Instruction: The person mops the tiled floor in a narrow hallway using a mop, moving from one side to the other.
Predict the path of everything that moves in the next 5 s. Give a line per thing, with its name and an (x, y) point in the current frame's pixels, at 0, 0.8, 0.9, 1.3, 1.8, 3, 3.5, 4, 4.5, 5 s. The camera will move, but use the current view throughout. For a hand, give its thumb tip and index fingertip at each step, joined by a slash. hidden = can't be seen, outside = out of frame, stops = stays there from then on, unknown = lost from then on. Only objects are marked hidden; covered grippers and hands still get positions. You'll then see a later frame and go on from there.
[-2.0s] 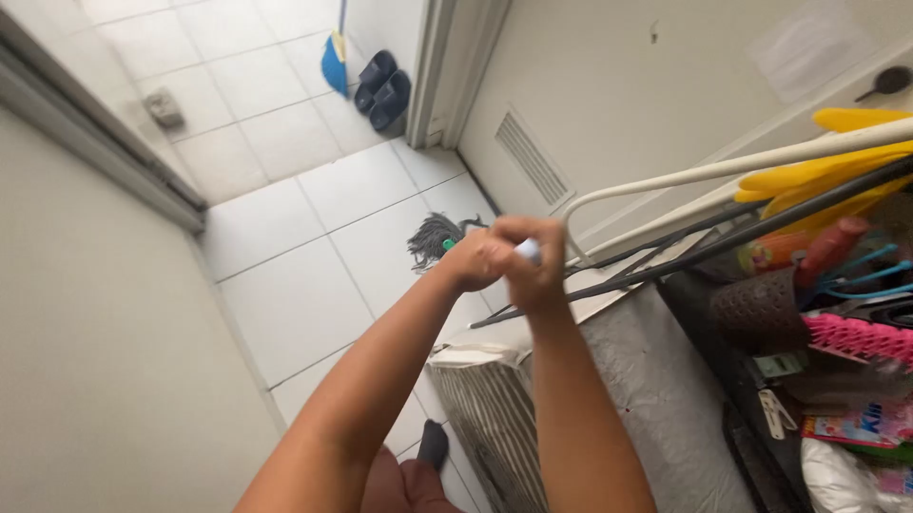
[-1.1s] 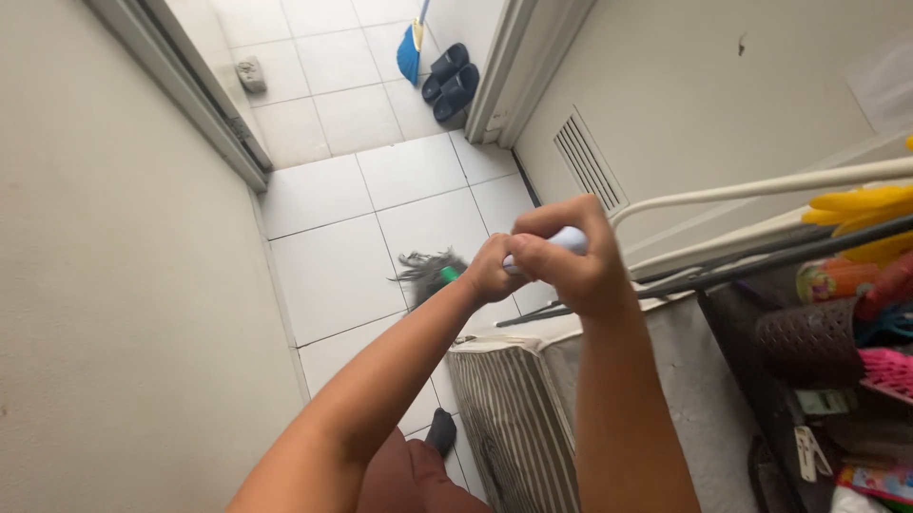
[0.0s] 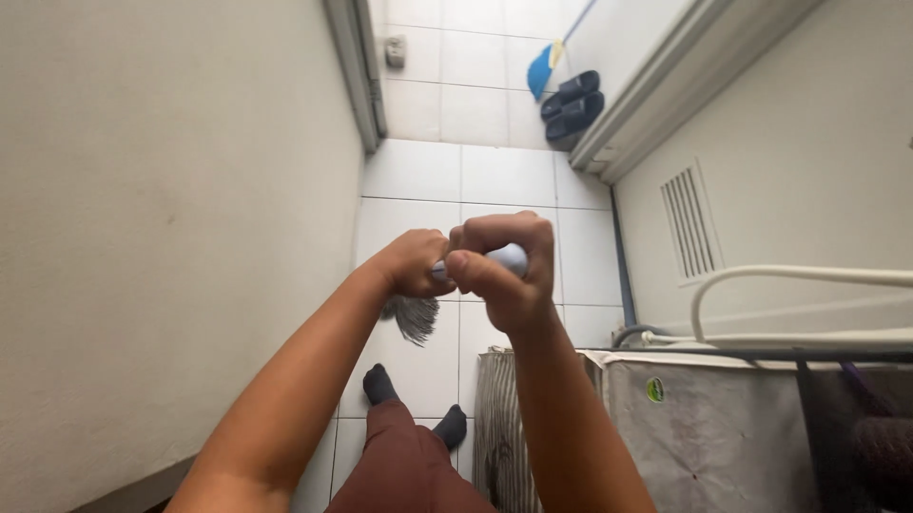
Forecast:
grey string mop with pale blue handle: (438, 271) (422, 332) (416, 383) (340, 511) (308, 430) (340, 424) outside outside outside outside
left hand: (452, 285)/(443, 279) (458, 337)/(433, 317) (451, 383)/(421, 363) (399, 447)/(392, 441) (398, 424)/(399, 391) (401, 445)/(391, 413) outside outside outside outside
right hand: (459, 257)/(475, 270) (473, 281)/(477, 319) (455, 335)/(455, 375) outside (342, 506)/(356, 484) outside outside outside outside outside

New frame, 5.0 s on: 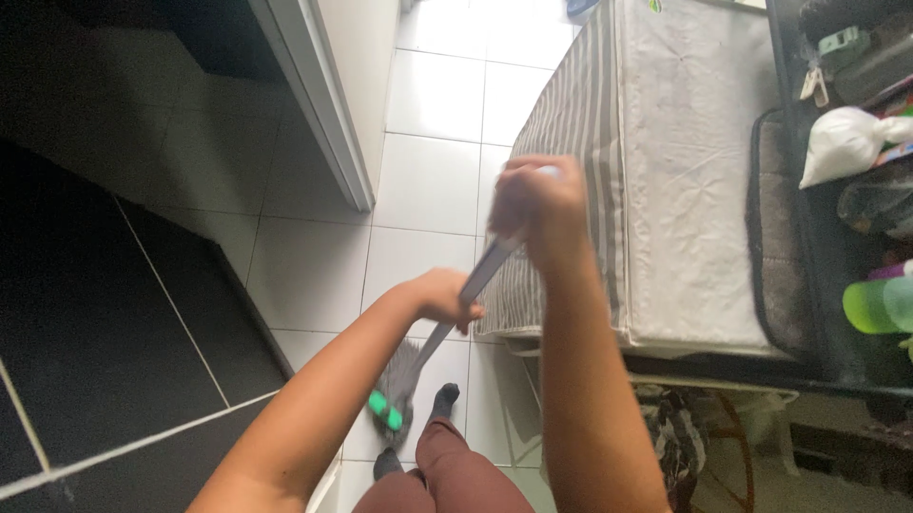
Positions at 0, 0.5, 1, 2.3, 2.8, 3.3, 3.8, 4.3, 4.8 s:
grey string mop with pale blue handle: (445, 325) (402, 372) (405, 435) outside outside outside outside outside outside
left hand: (480, 313)/(466, 328) (442, 343)/(442, 327) (439, 412)/(437, 374) outside outside outside outside outside outside
right hand: (519, 175)/(517, 207) (400, 370)/(413, 377) outside/(412, 507) outside unknown

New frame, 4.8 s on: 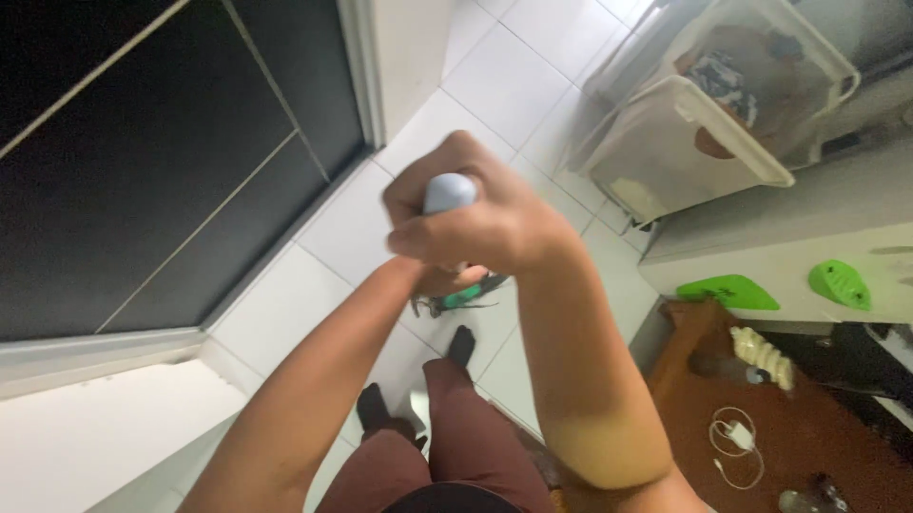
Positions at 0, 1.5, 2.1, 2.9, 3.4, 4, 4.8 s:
grey string mop with pale blue handle: (456, 274) (341, 282) (360, 289) (476, 395) (500, 451) (495, 432) outside
left hand: (482, 265)/(484, 254) (374, 280)/(350, 286) (434, 283)/(426, 271) (483, 367)/(476, 355) (501, 397)/(494, 388) (512, 398)/(507, 384) (605, 489)/(586, 468)
right hand: (406, 243)/(435, 240) (352, 169)/(371, 212) (376, 362)/(385, 365) (510, 448)/(514, 443) outside outside outside

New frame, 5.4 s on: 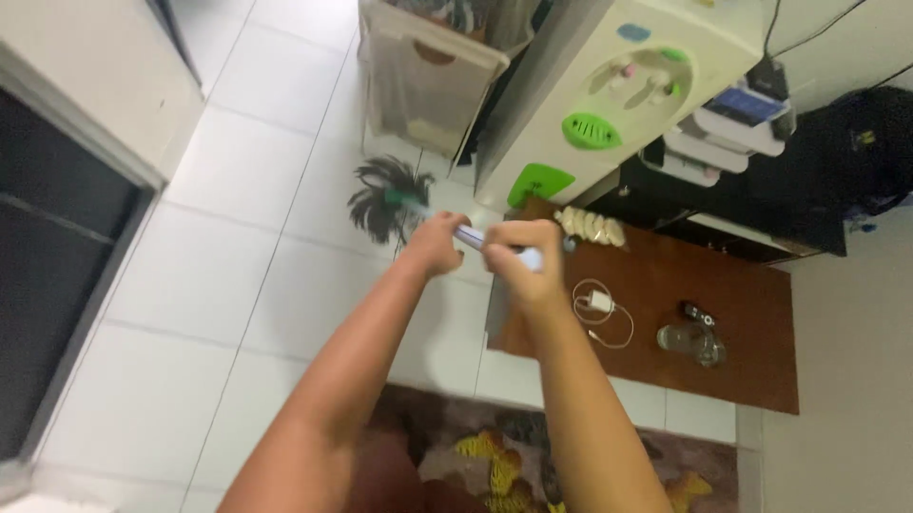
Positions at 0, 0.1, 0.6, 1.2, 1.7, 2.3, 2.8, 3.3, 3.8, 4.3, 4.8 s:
grey string mop with pale blue handle: (462, 232) (484, 239) (538, 304) (562, 272) (546, 346) (555, 268) (514, 335) (438, 224) (423, 229) (314, 194) (264, 146)
left hand: (461, 254)/(468, 227) (484, 259)/(492, 230) (544, 316)/(522, 305) (562, 286)/(552, 272) (581, 335)/(554, 318) (557, 280)/(546, 272) (536, 321)/(519, 321) (438, 250)/(436, 218) (449, 257)/(429, 256) (352, 215)/(359, 204) (327, 190)/(325, 180)
right hand: (494, 253)/(501, 263) (555, 230)/(558, 237) (604, 219)/(600, 249) (641, 244)/(634, 270) (669, 236)/(678, 267) (604, 246)/(601, 261) (617, 204)/(627, 235) (469, 248)/(474, 243) (460, 138)/(472, 159) (264, 156)/(273, 152) (316, 175)/(336, 184)

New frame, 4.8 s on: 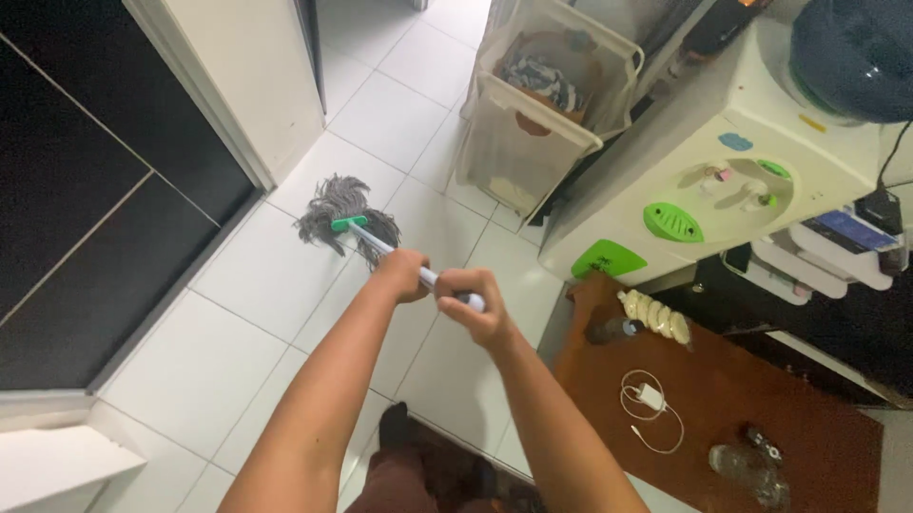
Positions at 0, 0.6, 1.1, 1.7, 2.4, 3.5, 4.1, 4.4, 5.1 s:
grey string mop with pale blue handle: (388, 251) (511, 310) (361, 256) (413, 291) (279, 279) (171, 301) (352, 288) (310, 251) (290, 263)
left hand: (426, 284)/(425, 273) (526, 311)/(512, 315) (406, 269)/(401, 261) (442, 297)/(439, 285) (307, 292)/(299, 275) (258, 306)/(247, 289) (387, 278)/(391, 260) (326, 269)/(325, 266) (342, 255)/(336, 259)
right hand: (444, 305)/(455, 310) (555, 288)/(565, 289) (423, 281)/(427, 286) (415, 245)/(419, 251) (294, 265)/(292, 260) (217, 302)/(228, 307) (246, 195)/(274, 207) (286, 251)/(291, 247) (257, 220)/(278, 231)

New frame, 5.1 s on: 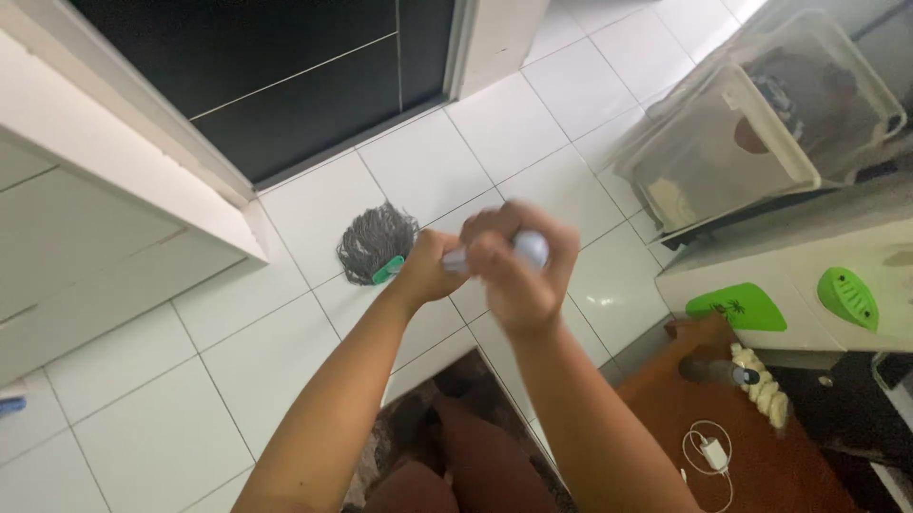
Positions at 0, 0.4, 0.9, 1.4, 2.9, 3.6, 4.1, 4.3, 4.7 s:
grey string mop with pale blue handle: (451, 262) (335, 227) (293, 262) (333, 280) (452, 313) (437, 137) (473, 104) (506, 81) (574, 13)
left hand: (481, 262)/(471, 259) (388, 255)/(384, 240) (378, 284)/(370, 273) (375, 295)/(377, 275) (525, 327)/(520, 322) (465, 191)/(466, 178) (482, 163)/(476, 168) (488, 138)/(499, 128) (582, 85)/(574, 79)
right hand: (485, 246)/(491, 259) (389, 268)/(395, 272) (329, 290)/(337, 298) (349, 293)/(349, 309) (518, 328)/(532, 352) (442, 127)/(450, 125) (427, 97)/(440, 107) (474, 108)/(480, 117) outside/(610, 12)

